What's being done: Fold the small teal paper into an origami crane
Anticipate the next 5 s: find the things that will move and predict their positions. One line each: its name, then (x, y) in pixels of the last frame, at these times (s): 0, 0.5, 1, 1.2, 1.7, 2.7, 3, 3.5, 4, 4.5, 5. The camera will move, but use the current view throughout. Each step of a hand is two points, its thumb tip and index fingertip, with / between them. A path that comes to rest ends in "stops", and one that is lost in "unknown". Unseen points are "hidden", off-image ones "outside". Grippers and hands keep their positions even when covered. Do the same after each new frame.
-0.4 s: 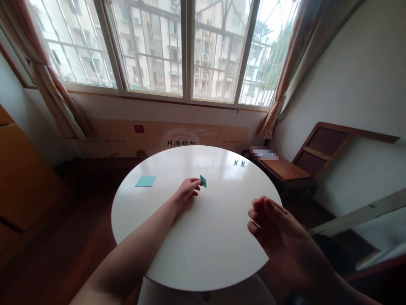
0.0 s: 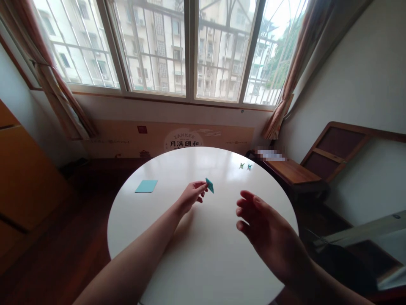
left hand: (211, 184)/(209, 191) (210, 177)/(210, 183) (215, 186)/(216, 180) (217, 186)/(216, 186) (217, 188)/(216, 191) (215, 188)/(212, 182) (218, 187)/(215, 188) (219, 188)/(214, 193) (219, 186)/(217, 191) stops
right hand: (254, 196)/(243, 191) (215, 178)/(210, 185) (217, 181)/(218, 185) (216, 187)/(217, 188) (216, 187)/(216, 189) (216, 188)/(213, 190) (217, 187)/(214, 187) (216, 188)/(213, 190) (217, 186)/(214, 188) (219, 186)/(216, 186) (219, 185)/(217, 187)

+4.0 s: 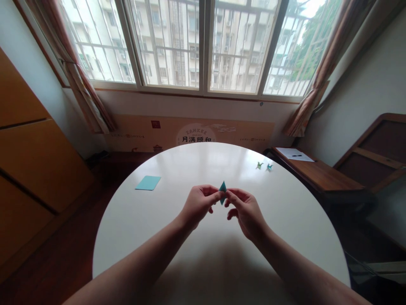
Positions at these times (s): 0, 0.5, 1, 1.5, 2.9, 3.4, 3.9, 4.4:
right hand: (225, 192)/(221, 194) (228, 192)/(225, 192) (228, 192)/(225, 193) (227, 191)/(221, 194) (223, 194)/(218, 200) (222, 196)/(218, 200) (223, 197)/(222, 202) (221, 199)/(218, 202)

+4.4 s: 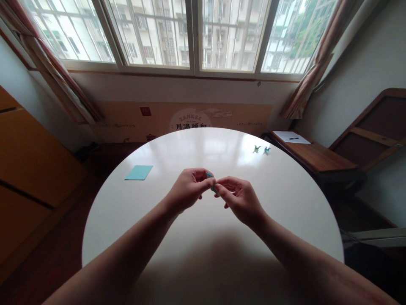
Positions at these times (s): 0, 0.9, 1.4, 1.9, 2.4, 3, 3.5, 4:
teal folded origami paper: (212, 180) (216, 176) (216, 179) (221, 179) (220, 180) (217, 181) (217, 183) (223, 179)
right hand: (214, 186)/(211, 189) (219, 179)/(214, 184) (214, 186)/(214, 183) (220, 178)/(217, 181) (218, 182)/(216, 185) (218, 183)/(213, 183) (217, 185)/(215, 187) (221, 180)/(219, 183)

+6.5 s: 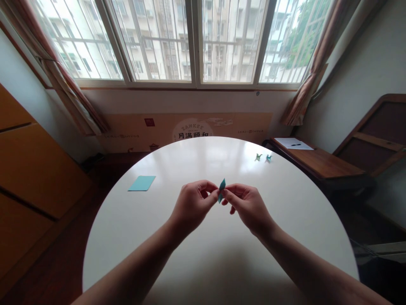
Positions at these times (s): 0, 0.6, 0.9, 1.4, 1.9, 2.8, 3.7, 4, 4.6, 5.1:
left hand: (220, 192)/(221, 197) (216, 191)/(217, 195) (218, 191)/(219, 190) (219, 191)/(223, 190) (216, 190)/(219, 185) (216, 190)/(218, 192) (226, 193)/(221, 198) (225, 192)/(220, 196) (224, 195)/(223, 194) (226, 196)/(224, 194)
right hand: (220, 192)/(218, 194) (221, 194)/(216, 192) (222, 192)/(217, 192) (222, 192)/(218, 191) (221, 193)/(218, 191) (220, 194)/(219, 194) (224, 193)/(221, 198) (223, 194)/(220, 194) (223, 198)/(221, 184) (223, 194)/(228, 192)

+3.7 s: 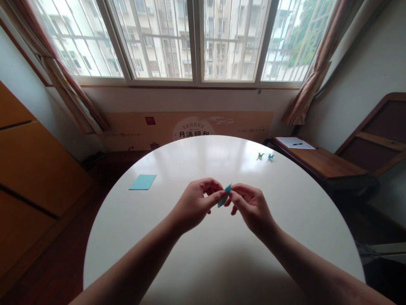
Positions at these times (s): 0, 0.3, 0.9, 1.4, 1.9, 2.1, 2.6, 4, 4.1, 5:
teal folded origami paper: (225, 196) (225, 195) (225, 194) (226, 191) (224, 190) (224, 190) (226, 187) (226, 189) (225, 189) (223, 192)
left hand: (229, 193)/(224, 197) (228, 192)/(223, 195) (227, 194)/(226, 194) (229, 195)/(227, 194) (228, 191)/(225, 191) (228, 190)/(226, 189) (227, 188)/(226, 189) (231, 187)/(227, 187) (232, 189)/(227, 189) (228, 189)/(224, 195)
right hand: (227, 192)/(223, 197) (226, 194)/(223, 194) (226, 197)/(224, 183) (226, 194)/(231, 191) (224, 197)/(227, 193) (222, 200)/(224, 193) (226, 193)/(227, 191) (226, 191)/(231, 180) (226, 191)/(230, 180) (225, 189)/(222, 189)

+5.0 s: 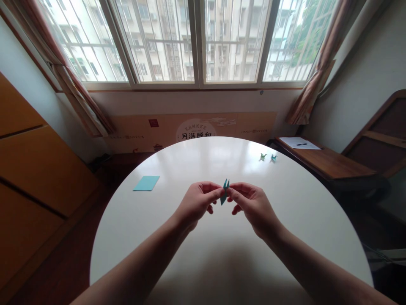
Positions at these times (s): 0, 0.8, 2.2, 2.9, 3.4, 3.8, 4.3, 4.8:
teal folded origami paper: (225, 192) (225, 194) (225, 198) (225, 198) (225, 205) (229, 193) (226, 192) (223, 189)
left hand: (229, 189)/(225, 195) (228, 190)/(226, 193) (228, 190)/(226, 192) (212, 175)/(208, 177) (229, 191)/(225, 197) (227, 195)/(228, 191) (228, 194)/(226, 194) (229, 187)/(222, 187)
right hand: (226, 190)/(223, 190) (226, 193)/(225, 196) (221, 197)/(223, 199) (223, 199)/(223, 202) (220, 199)/(221, 205) (228, 189)/(229, 194) (228, 189)/(225, 195) (224, 192)/(220, 193)

